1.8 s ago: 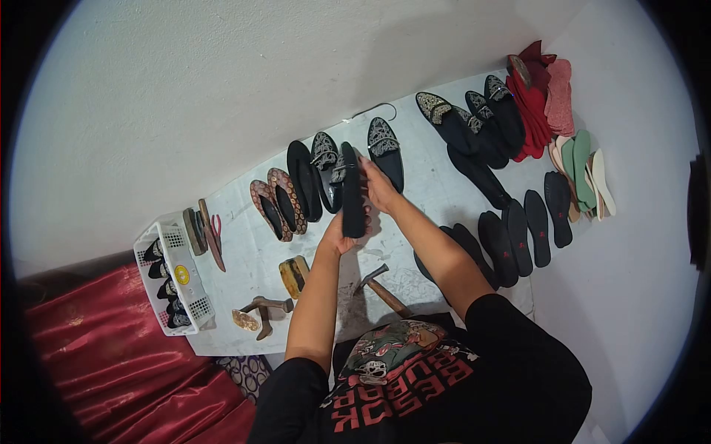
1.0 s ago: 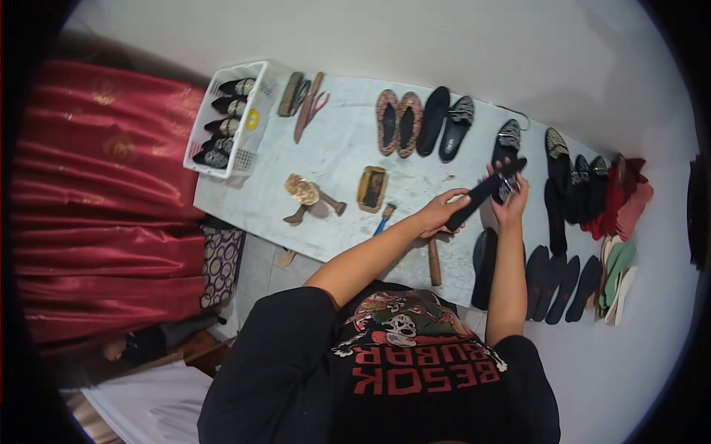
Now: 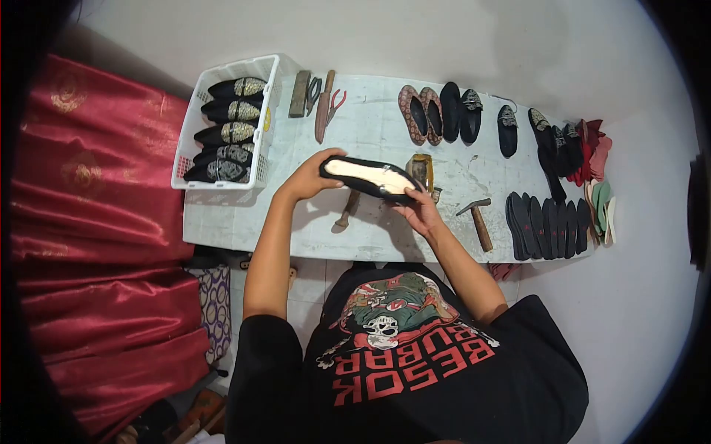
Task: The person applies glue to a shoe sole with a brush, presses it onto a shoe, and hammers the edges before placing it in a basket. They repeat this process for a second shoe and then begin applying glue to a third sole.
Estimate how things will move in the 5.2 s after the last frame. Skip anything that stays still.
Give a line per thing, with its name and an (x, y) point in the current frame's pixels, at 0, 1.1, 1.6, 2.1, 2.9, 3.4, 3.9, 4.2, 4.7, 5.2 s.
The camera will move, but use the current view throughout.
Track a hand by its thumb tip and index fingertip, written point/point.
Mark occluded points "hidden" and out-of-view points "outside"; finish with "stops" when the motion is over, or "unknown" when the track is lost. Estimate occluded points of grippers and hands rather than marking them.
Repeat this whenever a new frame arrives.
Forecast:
black loafer with unsoled tan bottom: (371, 179) (356, 177) stops
black rubber sole with red logo: (519, 225) (519, 225) (519, 225) (519, 225) (523, 216) (529, 203) (468, 211) (455, 224) (424, 236) (398, 239)
left hand: (339, 187)/(344, 155) (346, 214)/(343, 211) (404, 221)/(406, 216) (468, 209)/(468, 208) (456, 218)/(458, 216) (514, 203)/(509, 200) (464, 185)/(487, 194) (453, 203)/(474, 211) (422, 208)/(445, 227) (395, 218)/(413, 232)
right hand: (407, 189)/(400, 176) (431, 232)/(429, 238) (490, 215)/(488, 217) (521, 231)/(531, 211) (515, 224)/(524, 206) (530, 216)/(536, 204) (500, 216)/(504, 206) (475, 239)/(484, 220) (452, 217)/(454, 212) (437, 213)/(447, 211)

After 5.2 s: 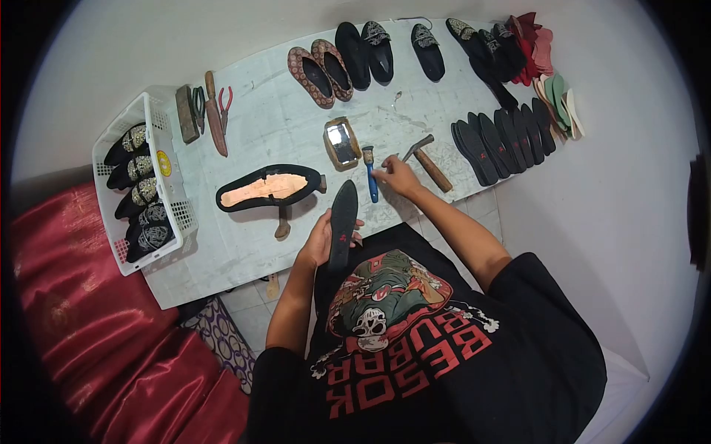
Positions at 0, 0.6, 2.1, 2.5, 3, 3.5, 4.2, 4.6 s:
black rubber sole with red logo: (343, 225) (345, 233) (357, 208) (359, 199) (359, 181) (376, 191) (369, 185) (384, 191)
blue-handled glue brush: (371, 174) (394, 139) (356, 131) (362, 122) (368, 185) (386, 174) (389, 224) (407, 150)
left hand: (330, 208)/(356, 212) (341, 216)/(356, 208) (330, 193)/(358, 179) (334, 184)/(362, 174) (330, 171)/(358, 162) (350, 178)/(377, 166) (345, 173)/(372, 158) (357, 174)/(390, 169)
right hand: (377, 175)/(387, 167) (397, 150)/(397, 143) (352, 135)/(353, 128) (358, 120)/(360, 124) (369, 191)/(357, 177) (391, 184)/(379, 165) (402, 235)/(388, 225) (402, 166)/(397, 148)

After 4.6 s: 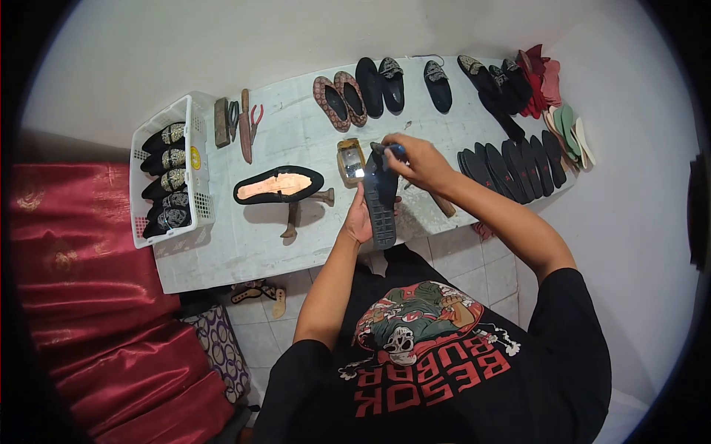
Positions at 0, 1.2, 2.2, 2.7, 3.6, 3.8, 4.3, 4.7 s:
black rubber sole with red logo: (381, 200) (377, 179) (378, 194) (376, 191) (363, 215) (358, 227) (347, 228) (350, 209)
blue-handled glue brush: (392, 150) (374, 195) (387, 150) (398, 164) (383, 209) (370, 147) (358, 162) (368, 147)
left hand: (358, 182)/(388, 180) (354, 171)/(380, 166) (356, 181)/(382, 177) (351, 180)/(382, 180) (343, 205)/(367, 200) (336, 220)/(362, 217) (325, 223)/(352, 220) (328, 201)/(356, 198)
right hand: (389, 166)/(385, 150) (380, 204)/(370, 184) (383, 160)/(382, 145) (390, 169)/(392, 156) (381, 215)/(380, 204) (367, 150)/(369, 145) (353, 163)/(354, 155) (364, 149)/(366, 141)

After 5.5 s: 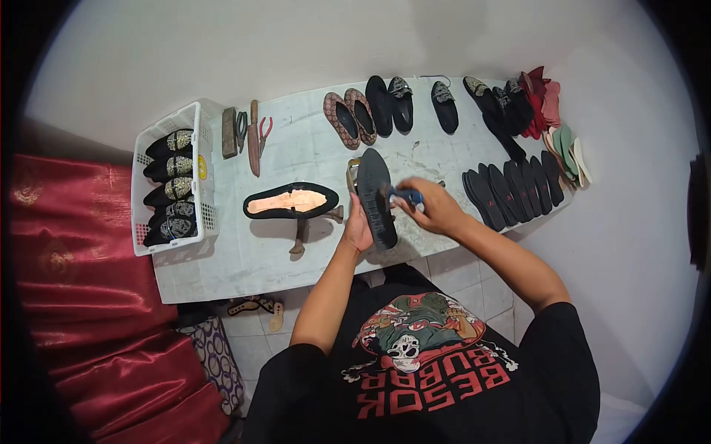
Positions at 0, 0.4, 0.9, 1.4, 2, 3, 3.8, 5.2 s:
black rubber sole with red logo: (377, 199) (384, 186) (383, 164) (386, 187) (392, 163) (404, 192) (399, 191) (396, 201)
blue-handled glue brush: (404, 195) (414, 229) (410, 225) (407, 222) (415, 189) (426, 167) (415, 209) (429, 197)
left hand: (350, 193)/(383, 190) (361, 178)/(389, 176) (358, 159)/(389, 161) (368, 184)/(394, 182) (369, 164)/(395, 158) (388, 189)/(411, 183) (379, 193)/(400, 186) (376, 199)/(402, 198)
right hand: (398, 203)/(400, 190) (409, 240)/(415, 226) (408, 240)/(419, 228) (410, 236)/(408, 222) (407, 198)/(411, 177) (417, 175)/(420, 155) (411, 219)/(414, 203) (422, 207)/(422, 186)

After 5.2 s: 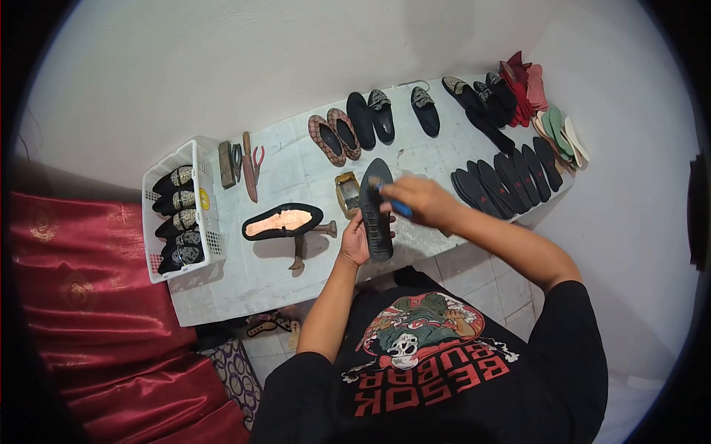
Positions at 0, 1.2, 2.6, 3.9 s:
black rubber sole with red logo: (377, 210) (378, 212) (383, 201) (386, 191)
left hand: (358, 210)/(382, 206) (359, 212)/(383, 204) (360, 199)/(387, 196) (366, 191)/(386, 185)

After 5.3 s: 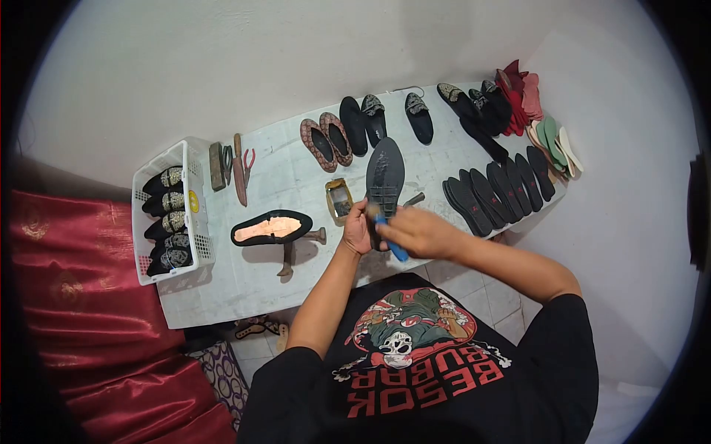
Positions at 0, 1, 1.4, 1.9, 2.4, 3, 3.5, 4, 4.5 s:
black rubber sole with red logo: (383, 192) (376, 200) (362, 182) (359, 162) (355, 151) (360, 179) (346, 254) (333, 263) (358, 256)
blue-handled glue brush: (388, 233) (394, 184) (398, 200) (406, 211) (407, 203) (425, 211) (355, 200) (349, 205) (349, 205)
left hand: (364, 199)/(389, 196) (356, 199)/(380, 192) (343, 187)/(365, 177) (341, 168)/(359, 156) (338, 163)/(359, 149) (345, 188)/(363, 175) (330, 260)/(342, 247) (316, 261)/(335, 257) (342, 256)/(360, 252)
right hand: (390, 245)/(384, 229) (395, 194)/(388, 177) (403, 203)/(392, 191) (414, 213)/(403, 200) (418, 204)/(405, 194) (429, 210)/(422, 201) (355, 202)/(347, 194) (386, 215)/(373, 198) (426, 255)/(424, 250)

